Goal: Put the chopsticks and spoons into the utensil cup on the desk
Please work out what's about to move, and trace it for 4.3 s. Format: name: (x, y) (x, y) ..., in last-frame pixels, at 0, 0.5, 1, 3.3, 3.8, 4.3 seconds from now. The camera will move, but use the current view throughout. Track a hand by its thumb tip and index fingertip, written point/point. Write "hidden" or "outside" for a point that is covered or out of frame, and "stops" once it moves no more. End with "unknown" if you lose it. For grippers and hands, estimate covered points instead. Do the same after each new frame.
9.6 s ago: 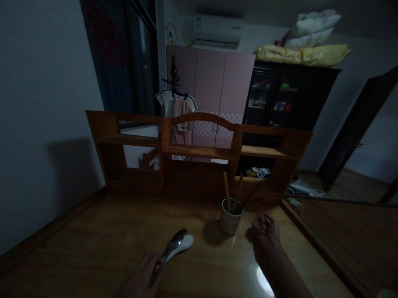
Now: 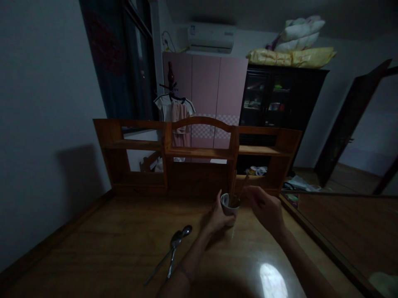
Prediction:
left hand: (236, 218)/(222, 191) (232, 227)/(217, 195) (174, 250)/(172, 249) unknown
right hand: (248, 194)/(245, 190) (262, 210)/(256, 204) (254, 223)/(249, 217) (238, 202)/(241, 208) (240, 200)/(239, 203) (250, 198)/(246, 202)

